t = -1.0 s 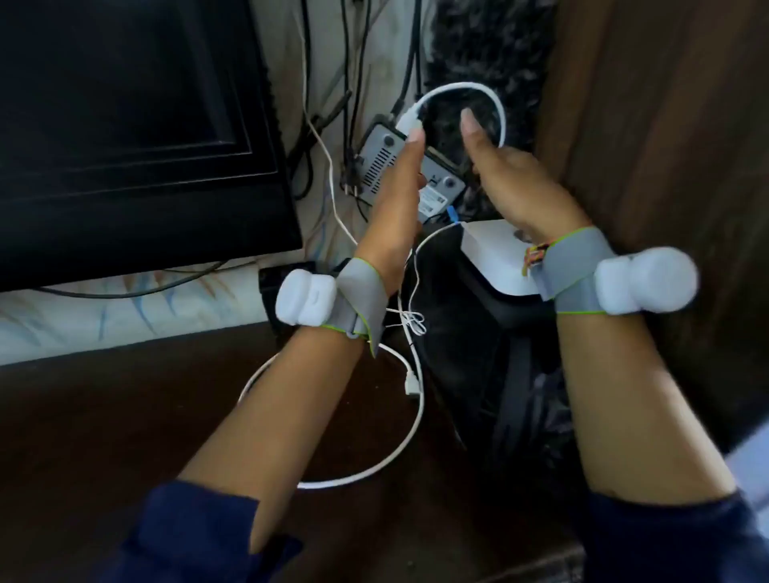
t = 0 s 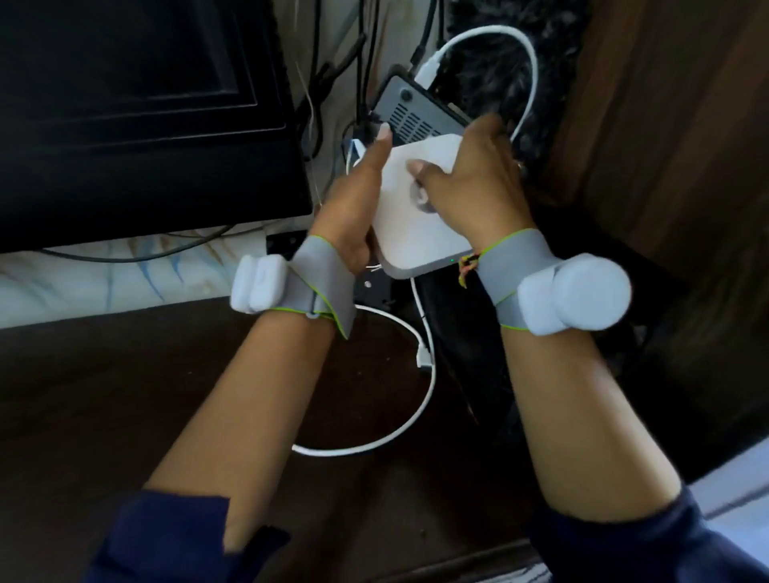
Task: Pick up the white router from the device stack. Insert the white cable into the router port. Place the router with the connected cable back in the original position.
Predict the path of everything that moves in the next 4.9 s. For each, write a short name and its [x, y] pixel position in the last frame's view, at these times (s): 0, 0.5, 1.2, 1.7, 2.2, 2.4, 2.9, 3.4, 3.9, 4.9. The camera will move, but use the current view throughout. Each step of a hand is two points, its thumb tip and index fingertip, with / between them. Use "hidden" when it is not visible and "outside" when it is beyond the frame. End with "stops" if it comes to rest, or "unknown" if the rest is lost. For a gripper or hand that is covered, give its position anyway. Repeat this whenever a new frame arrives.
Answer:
white Jio router: [423, 204] [322, 323] [322, 343] [321, 337] [318, 338] [318, 338] [319, 338] [318, 336] [316, 338] [531, 210]
thick white cable: [402, 428] [402, 428] [339, 451] [310, 431] [293, 433] [291, 431] [296, 426] [302, 425] [294, 425] [287, 316]
left hand: [393, 133]/[410, 165] [313, 260]/[296, 292] [308, 304]/[296, 308] [308, 294]/[293, 306] [304, 292]/[290, 304] [303, 291]/[289, 304] [302, 287]/[291, 301] [305, 285]/[294, 298] [292, 273]/[295, 301] [503, 155]/[472, 186]
right hand: [411, 159]/[471, 131] [343, 317]/[369, 280] [409, 343]/[418, 333] [371, 288]/[370, 282] [341, 293]/[349, 294] [342, 282]/[349, 282] [345, 288]/[345, 281] [349, 296]/[353, 292] [315, 320]/[323, 322] [533, 170]/[557, 170]

